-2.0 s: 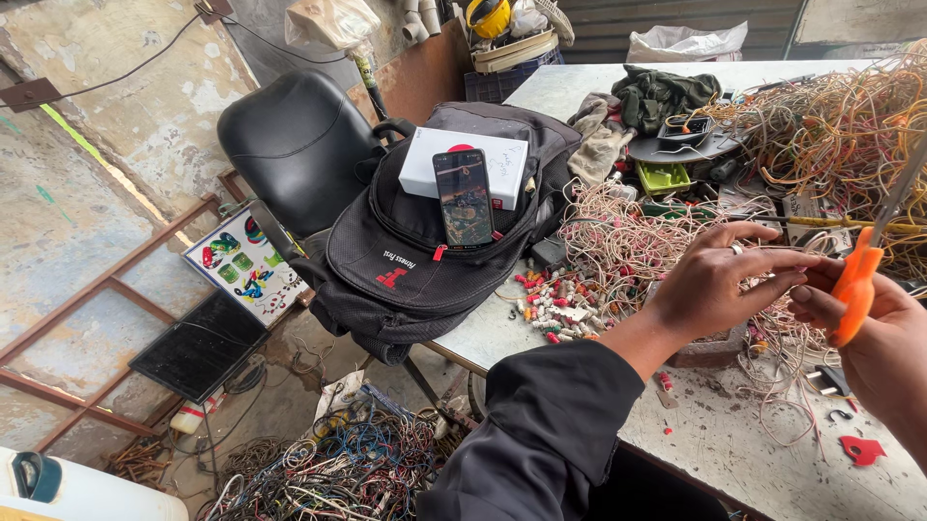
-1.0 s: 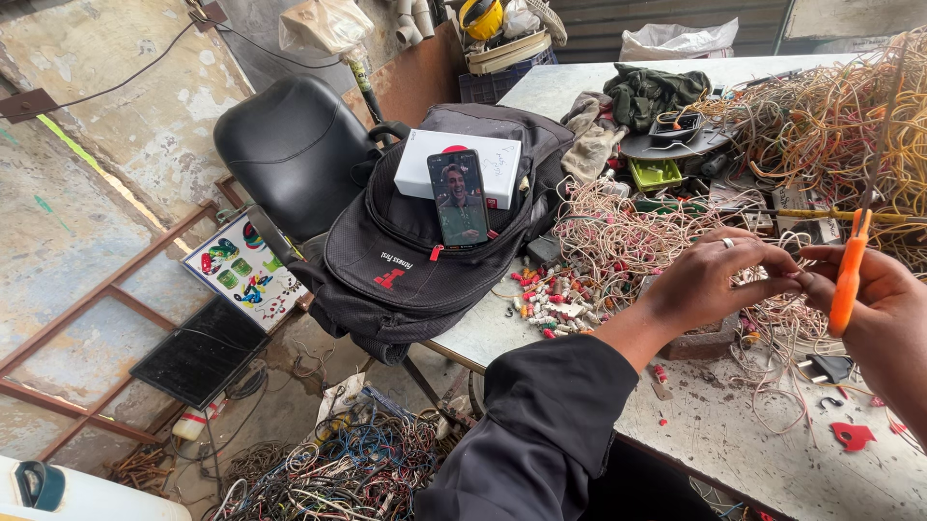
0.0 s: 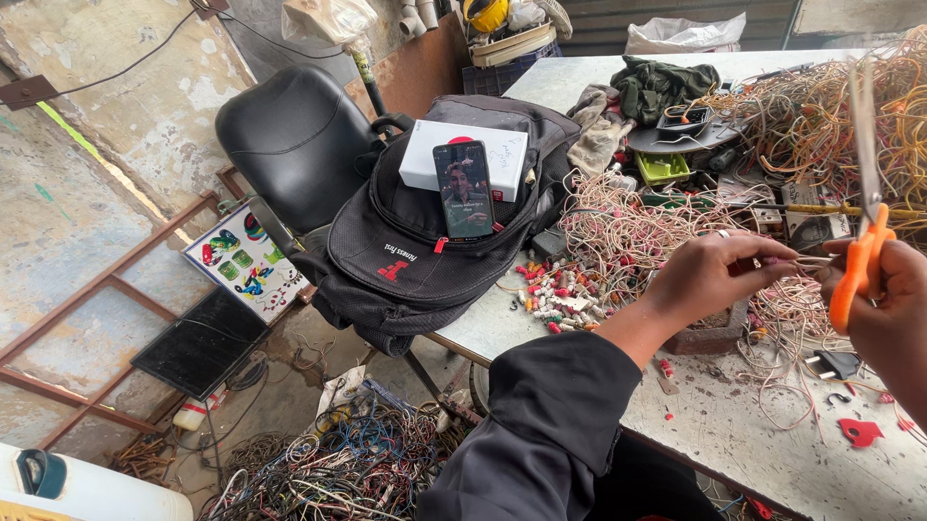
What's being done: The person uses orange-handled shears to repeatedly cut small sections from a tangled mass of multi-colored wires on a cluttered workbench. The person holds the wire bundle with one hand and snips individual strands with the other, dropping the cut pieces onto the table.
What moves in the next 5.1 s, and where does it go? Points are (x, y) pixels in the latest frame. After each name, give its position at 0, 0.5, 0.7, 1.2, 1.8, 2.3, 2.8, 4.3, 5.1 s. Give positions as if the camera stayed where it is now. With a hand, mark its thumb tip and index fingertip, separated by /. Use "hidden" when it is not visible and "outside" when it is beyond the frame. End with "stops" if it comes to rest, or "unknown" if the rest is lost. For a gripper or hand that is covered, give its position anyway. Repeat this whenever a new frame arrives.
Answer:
orange-handled shears: (872, 210) (857, 202) (851, 220) (748, 264) (723, 288) (750, 267) (801, 257) (744, 290) (747, 275)
white wire with pink connector: (804, 260) (748, 233) (677, 223) (672, 198) (645, 184) (664, 186) (657, 185) (653, 181) (699, 200)
left hand: (789, 278)/(788, 263) (740, 238)/(735, 235) (693, 208)/(689, 206) (684, 198)/(684, 189) (645, 185)/(645, 175) (666, 189)/(663, 182) (645, 183)/(648, 188) (652, 187)/(649, 181) (700, 208)/(696, 200)
right hand: (822, 274)/(836, 274) (826, 272)/(846, 268) (796, 291)/(804, 261) (747, 322)/(737, 311) (747, 321)/(724, 343) (768, 295)/(739, 318) (791, 297)/(801, 321) (787, 305)/(760, 343) (784, 296)/(744, 327)

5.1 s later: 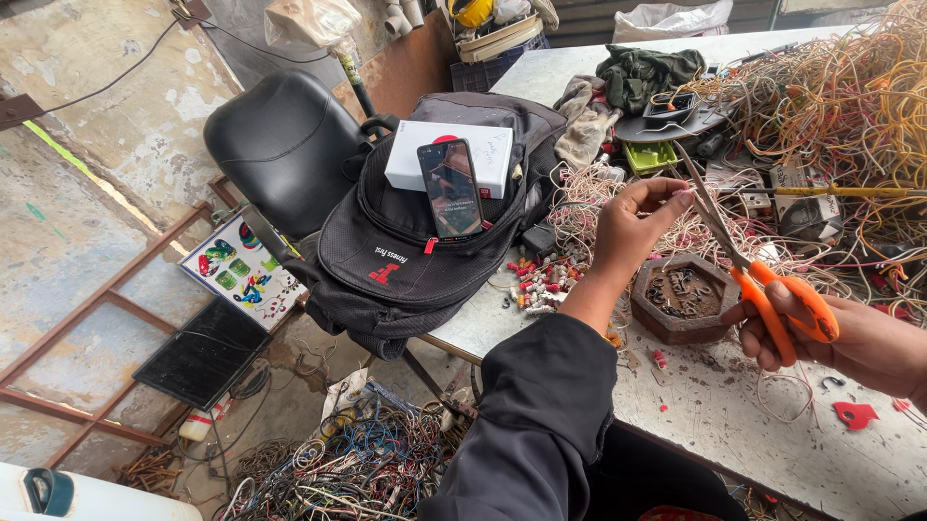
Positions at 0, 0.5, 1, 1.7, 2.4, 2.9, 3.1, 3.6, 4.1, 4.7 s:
white wire with pink connector: (687, 190) (690, 195) (691, 195) (691, 196) (693, 194) (686, 185) (694, 189) (708, 193) (713, 191) (717, 194)
left hand: (687, 198)/(684, 189) (689, 201)/(689, 192) (692, 202)/(691, 193) (692, 203)/(691, 195) (691, 203)/(690, 191) (681, 192)/(682, 182) (690, 197)/(689, 188) (702, 207)/(706, 193) (708, 199)/(709, 194) (708, 201)/(713, 199)
right hand: (776, 282)/(738, 314) (758, 283)/(741, 310) (754, 283)/(741, 311) (751, 287)/(740, 314) stops

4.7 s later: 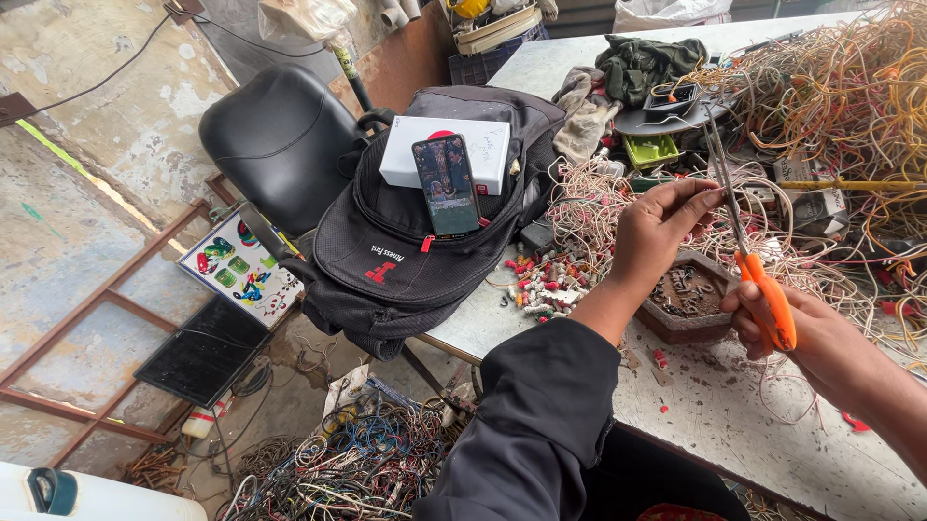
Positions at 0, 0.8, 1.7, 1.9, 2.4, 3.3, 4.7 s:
orange-handled shears: (743, 250) (744, 252) (880, 239) (873, 227) (853, 193) (822, 214) (902, 264)
tangle of white and pink wires: (623, 213) (623, 213) (623, 213) (623, 213) (623, 213) (623, 213) (657, 221)
white wire with pink connector: (721, 190) (717, 190) (672, 184) (635, 169) hidden hidden hidden
left hand: (711, 197)/(716, 195) (708, 194)/(711, 192) (667, 183)/(664, 176) (638, 173)/(634, 163) (656, 194)/(660, 176) (702, 244)/(700, 226) (693, 230)/(692, 214)
right hand: (749, 287)/(725, 312) (747, 286)/(734, 312) (845, 232)/(816, 242) (898, 218)/(867, 222) (809, 234)/(803, 245) (798, 258)/(796, 254) (847, 211)/(868, 209)

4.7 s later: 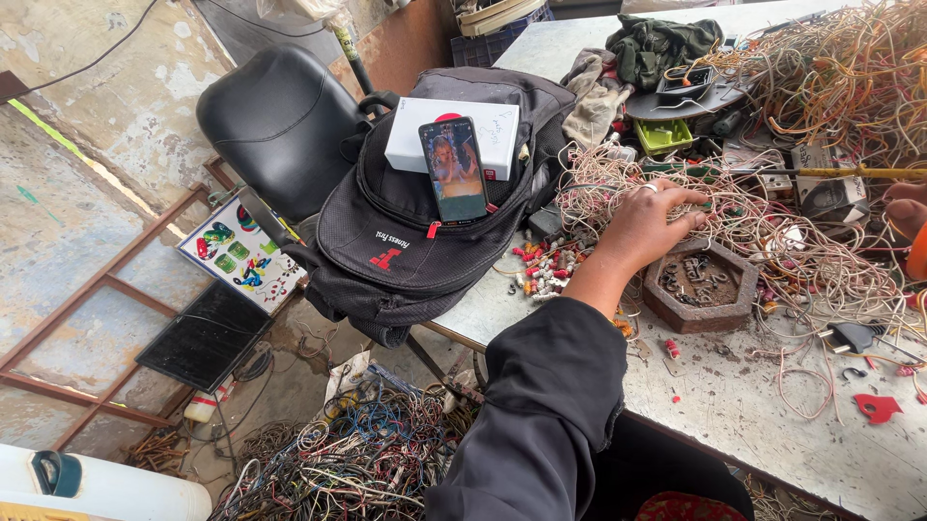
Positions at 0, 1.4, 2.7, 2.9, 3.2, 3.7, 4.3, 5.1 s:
orange-handled shears: (918, 253) (841, 191) (886, 231) (880, 289) (910, 284) outside (876, 178) (813, 210)
tangle of white and pink wires: (669, 207) (720, 190) (639, 204) (619, 205) (631, 200) (658, 186) stops
left hand: (705, 217)/(704, 201) (647, 176)/(669, 150) (693, 173)/(692, 161) (632, 159)/(637, 143) (626, 154)/(616, 125) (596, 146)/(607, 127) (766, 245)/(768, 218) (752, 187)/(761, 170)
right hand: (863, 198)/(885, 196) (815, 240)/(799, 238) (830, 231)/(834, 218) (829, 237)/(835, 224) (851, 229)/(855, 213) (852, 236)/(855, 213) (820, 257)/(819, 232) (779, 278)/(782, 249)

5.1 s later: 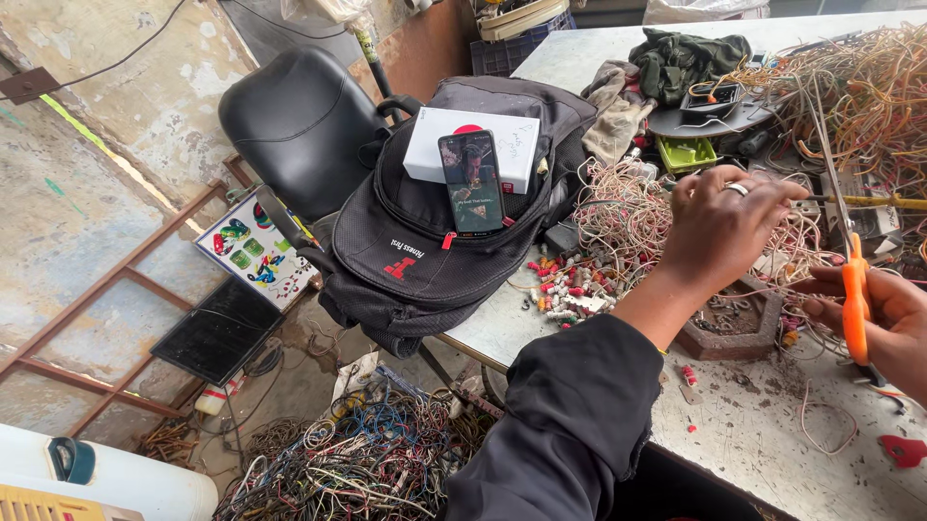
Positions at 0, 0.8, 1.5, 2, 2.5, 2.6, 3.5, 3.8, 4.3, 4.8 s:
orange-handled shears: (850, 239) (851, 248) (799, 264) (827, 250) (850, 246) (847, 245) outside outside outside outside
tangle of white and pink wires: (659, 224) (659, 224) (659, 224) (659, 224) (659, 224) (659, 224) (659, 224) (659, 224) (680, 212) (687, 209)
white wire with red connector: (797, 239) (745, 182) (743, 161) (799, 191) (735, 189) (722, 194) (621, 154) hidden hidden hidden
left hand: (788, 213)/(798, 195) (743, 175)/(749, 170) (739, 168)/(740, 149) (791, 202)/(798, 180) (724, 165)/(743, 148) (716, 161)/(734, 150) (631, 146)/(630, 137) (675, 180)/(698, 134) (646, 162)/(638, 150) (630, 154)/(611, 122)
right hand: (810, 307)/(813, 276) (840, 321)/(831, 294) (844, 305)/(772, 320) (864, 293)/(787, 310) (842, 287)/(801, 300) (840, 289)/(801, 303) (885, 271)/(882, 251) (920, 256)/(926, 232) (918, 256)/(922, 232) (899, 268)/(899, 239)

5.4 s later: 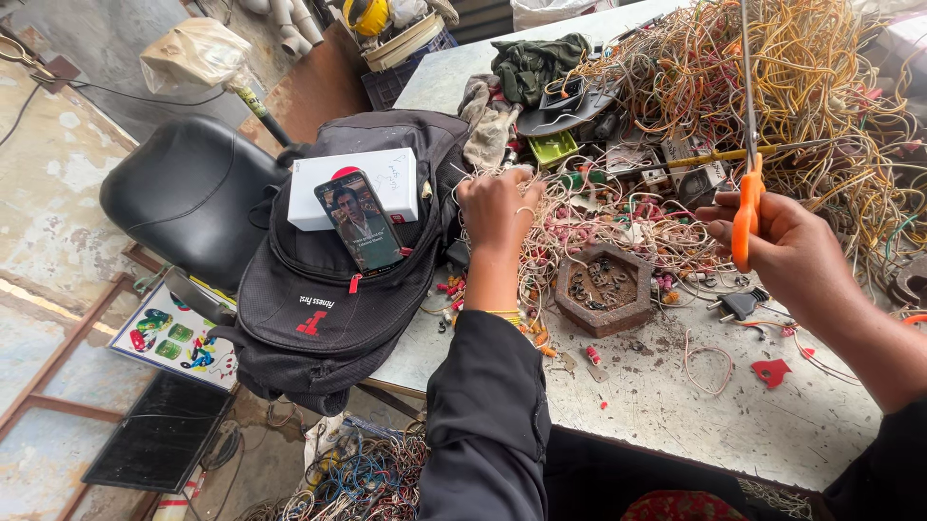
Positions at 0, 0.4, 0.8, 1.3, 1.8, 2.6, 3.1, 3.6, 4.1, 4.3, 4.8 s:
orange-handled shears: (753, 164) (755, 166) (758, 160) (752, 164) (742, 165) (748, 172) (676, 204) (680, 206) (685, 199) (699, 204) (712, 183)
tangle of white and pink wires: (527, 217) (505, 222) (505, 220) (526, 225) stops
thin wire with small connector: hidden hidden hidden hidden (580, 176) (606, 184) (612, 172) (620, 195) (630, 184) (640, 177) (617, 169)
left hand: (543, 186)/(531, 175) (568, 215)/(562, 187) (542, 186)/(541, 185) (533, 178)/(541, 170) (587, 181)/(584, 162) (603, 200)/(606, 183) (597, 194)/(600, 185) (616, 205)/(625, 196) (623, 197)/(629, 185) (625, 195)/(633, 182) (610, 186)/(616, 171)
right hand: (718, 230)/(719, 207) (716, 228)/(717, 206) (722, 226)/(723, 205) (718, 229)/(717, 201) (711, 235)/(711, 207) (707, 240)/(711, 214) (700, 282)/(727, 233) (697, 288)/(727, 249) (703, 281)/(721, 258) (698, 266)/(719, 267) (732, 248)/(725, 235)

